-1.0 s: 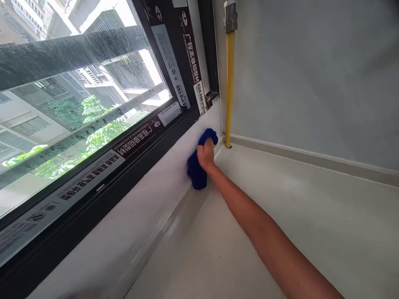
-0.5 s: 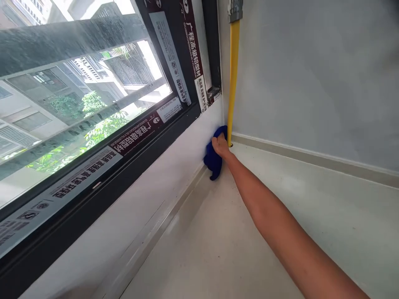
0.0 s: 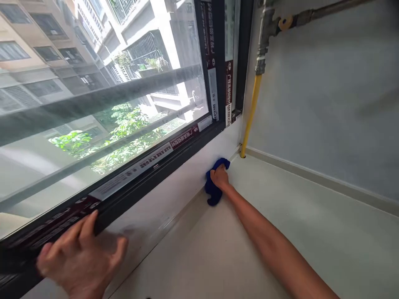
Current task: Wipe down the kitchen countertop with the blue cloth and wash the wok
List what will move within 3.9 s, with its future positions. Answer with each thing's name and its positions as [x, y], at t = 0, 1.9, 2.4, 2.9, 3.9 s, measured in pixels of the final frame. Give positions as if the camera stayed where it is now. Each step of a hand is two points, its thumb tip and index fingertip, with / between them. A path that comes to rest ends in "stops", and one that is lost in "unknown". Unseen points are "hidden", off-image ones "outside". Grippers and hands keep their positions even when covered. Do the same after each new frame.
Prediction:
blue cleaning cloth: [214, 183] hidden hidden hidden outside

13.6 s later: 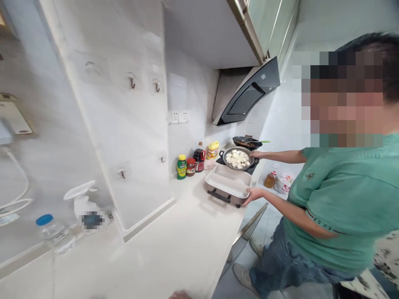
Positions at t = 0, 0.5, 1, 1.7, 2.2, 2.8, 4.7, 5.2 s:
blue cleaning cloth: hidden hidden hidden outside outside outside [158, 277] outside

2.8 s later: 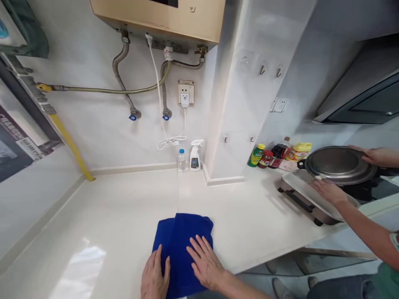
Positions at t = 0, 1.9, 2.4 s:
blue cleaning cloth: [183, 251] [222, 213] [187, 216]
right hand: [195, 266]/[186, 247] [216, 208]/[218, 197] [180, 219]/[178, 202]

